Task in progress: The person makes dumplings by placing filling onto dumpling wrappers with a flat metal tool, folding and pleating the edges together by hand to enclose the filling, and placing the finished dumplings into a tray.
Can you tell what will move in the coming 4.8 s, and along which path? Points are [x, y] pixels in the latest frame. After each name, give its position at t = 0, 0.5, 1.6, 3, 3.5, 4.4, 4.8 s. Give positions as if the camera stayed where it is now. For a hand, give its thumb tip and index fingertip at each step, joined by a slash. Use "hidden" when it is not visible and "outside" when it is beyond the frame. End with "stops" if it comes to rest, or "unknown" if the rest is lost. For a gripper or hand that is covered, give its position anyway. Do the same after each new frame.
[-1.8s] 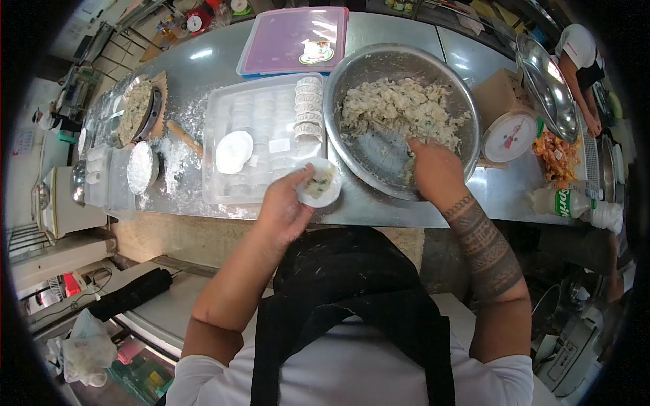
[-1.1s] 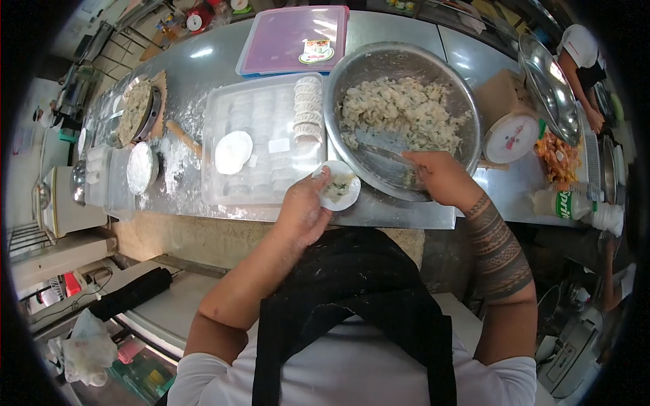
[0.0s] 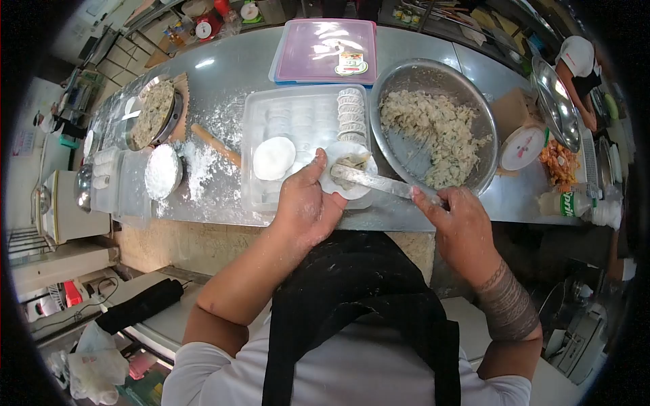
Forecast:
flat metal spatula: [380, 184] [371, 182] [422, 170] [438, 168] [452, 160] [430, 168] [430, 168]
white dumpling wrapper: [347, 171] [317, 171] [319, 178] [351, 168] [328, 169] [200, 219] [210, 230]
left hand: [319, 149]/[346, 146] [285, 150]/[312, 142] [301, 159]/[314, 152] [335, 152]/[349, 145] [302, 146]/[326, 141] [195, 251]/[206, 178] [226, 252]/[217, 191]
right hand: [443, 215]/[415, 192] [433, 238]/[413, 206] [465, 201]/[443, 178] [472, 192]/[452, 171] [483, 182]/[473, 166] [232, 242]/[241, 208] [239, 244]/[246, 231]

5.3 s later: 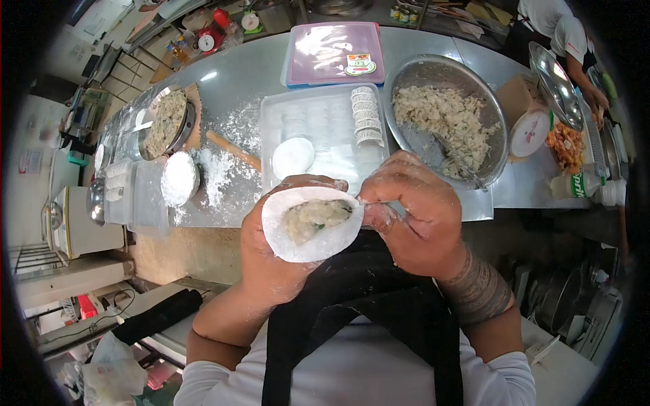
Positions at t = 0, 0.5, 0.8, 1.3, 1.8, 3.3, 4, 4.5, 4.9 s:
white dumpling wrapper: [312, 222] [383, 224] [379, 212] [322, 231] [247, 231] [228, 227] [316, 229] [384, 228] [382, 219]
left hand: [344, 235]/[320, 183] [406, 241]/[391, 190] [417, 233]/[370, 175] [350, 248]/[323, 201] [261, 251]/[247, 206] [228, 249]/[230, 213] [325, 250]/[303, 204] [392, 245]/[362, 199] [386, 231]/[356, 192]
right hand: [361, 217]/[366, 200] [423, 215]/[428, 197] [418, 209]/[420, 193] [364, 223]/[369, 200] [290, 232]/[288, 219] [248, 232]/[253, 222] [344, 233]/[344, 220] [405, 220]/[406, 206] [399, 220]/[402, 206]

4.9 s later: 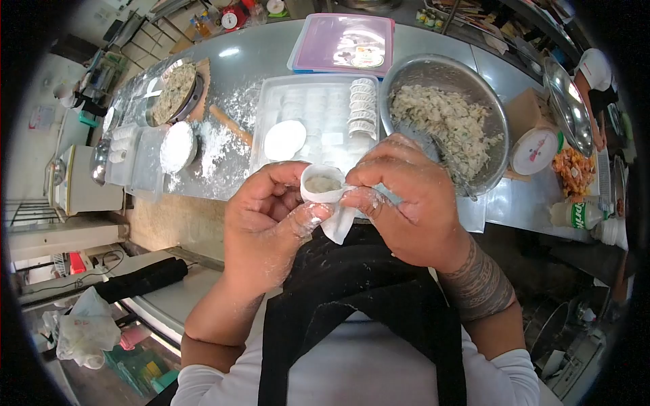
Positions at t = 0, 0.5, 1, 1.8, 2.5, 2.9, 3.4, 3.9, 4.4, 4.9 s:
white dumpling wrapper: [328, 199] [287, 190] [239, 188] [207, 189] [232, 193] [282, 202] [311, 209] [275, 203] [253, 153] [275, 165]
left hand: [326, 210]/[310, 169] [276, 191]/[272, 160] [228, 192]/[229, 162] [190, 183]/[196, 159] [220, 181]/[220, 160] [272, 193]/[271, 168] [301, 196]/[299, 174] [259, 189]/[257, 166] [241, 175]/[231, 136] [269, 176]/[266, 145]
right hand: [347, 202]/[353, 189] [300, 194]/[307, 176] [241, 182]/[247, 171] [210, 184]/[211, 172] [238, 185]/[240, 173] [296, 181]/[301, 168] [325, 193]/[329, 175] [280, 202]/[278, 159] [254, 169]/[261, 142] [278, 178]/[282, 155]

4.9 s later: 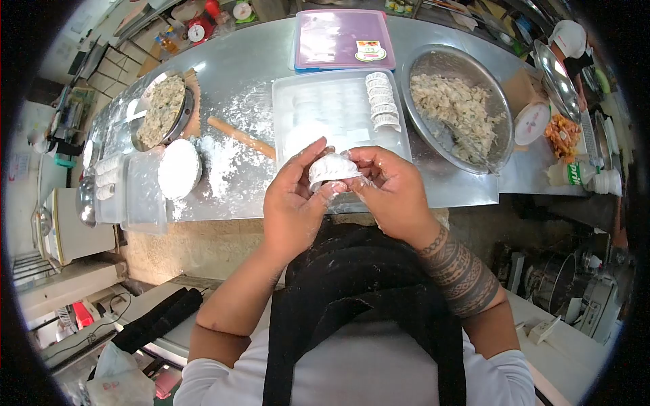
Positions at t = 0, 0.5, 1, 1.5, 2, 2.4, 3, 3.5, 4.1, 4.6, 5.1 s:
flat metal spatula: [463, 147] [463, 147] [463, 147] [463, 147] [463, 147] [463, 147] [463, 147] [463, 147] [439, 126] [458, 128] [447, 126]
white dumpling wrapper: [333, 170] [376, 162] [389, 144] [390, 131] stops
white dumpling wrapper: [305, 139] [305, 139] [305, 139] [305, 139] [305, 139] [305, 139] [295, 145] [296, 145] [321, 173] [396, 171] [430, 167]
left hand: [336, 182]/[326, 148] [383, 169]/[377, 150] [390, 156]/[383, 135] [392, 139]/[381, 116] [389, 139]/[366, 102] [361, 159]/[340, 121] [251, 221]/[241, 208] [267, 202]/[264, 189] [320, 168]/[324, 154] [390, 155]/[392, 152] [426, 154]/[425, 151]
right hand: [347, 183]/[345, 158] [437, 205]/[436, 189] [452, 211]/[449, 198] [447, 212]/[445, 199] [429, 206]/[428, 190] [402, 204]/[405, 200] [301, 149]/[307, 146] [301, 139]/[306, 134] [439, 130]/[441, 125] [486, 136]/[483, 135] [478, 136]/[473, 132]

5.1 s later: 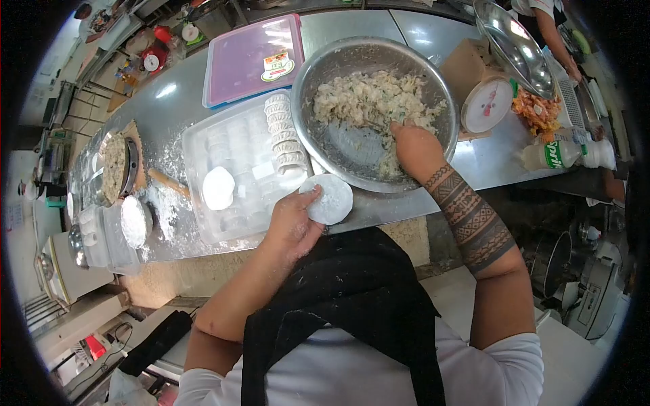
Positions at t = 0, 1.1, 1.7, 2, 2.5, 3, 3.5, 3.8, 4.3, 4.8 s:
flat metal spatula: [382, 126] [378, 142] [361, 165] [356, 171] [342, 178] [384, 130] [389, 168] [364, 165] [330, 173] [386, 155]
white dumpling wrapper: [327, 199] [326, 198] [312, 180] [306, 173] [302, 178] [307, 191] [303, 189] [301, 184] [283, 184] [264, 194]
left hand: [317, 187]/[323, 179] [314, 185]/[324, 179] [284, 167]/[302, 156] [274, 162]/[296, 151] [272, 167]/[295, 156] [288, 178]/[303, 173] [279, 176]/[297, 172] [269, 172]/[291, 164] [242, 177]/[269, 162] [222, 187]/[245, 175]
right hand: [404, 141]/[399, 135] [408, 143]/[398, 139] [406, 179]/[383, 163] [419, 202]/[386, 178] [398, 203]/[368, 186] [408, 146]/[400, 137] [418, 165]/[403, 160] [413, 184]/[374, 163] [387, 213]/[341, 189] [411, 187]/[383, 168]

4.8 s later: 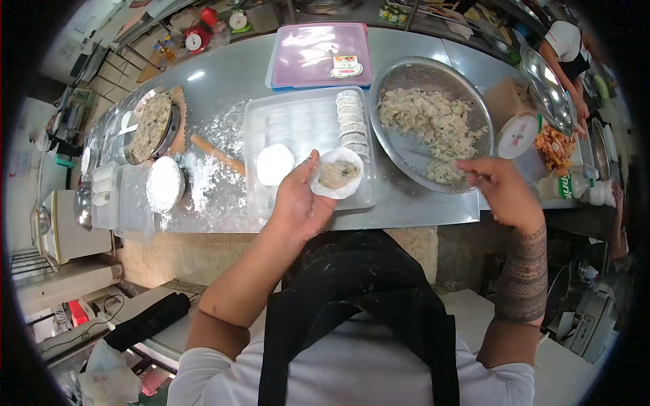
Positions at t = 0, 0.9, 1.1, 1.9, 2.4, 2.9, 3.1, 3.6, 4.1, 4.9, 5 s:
white dumpling wrapper: [336, 174] [213, 225] [179, 242] [204, 249] [272, 247] [341, 237] [349, 246] [322, 258] [252, 252] [187, 229] [186, 231]
left hand: [313, 152]/[333, 148] [245, 239]/[237, 197] [196, 263]/[188, 202] [240, 271]/[215, 226] [326, 268]/[287, 217] [393, 260]/[329, 197] [391, 263]/[334, 211] [366, 283]/[314, 227] [284, 284]/[252, 219] [193, 253]/[192, 210] [190, 256]/[191, 212]
right hand: [476, 182]/[458, 164] [240, 231]/[238, 209] [222, 255]/[223, 220] [245, 243]/[245, 227] [326, 242]/[330, 225] [392, 237]/[396, 220] [396, 243]/[401, 222] [371, 254]/[372, 239] [299, 254]/[299, 236] [219, 243]/[220, 228] [219, 241]/[220, 227]

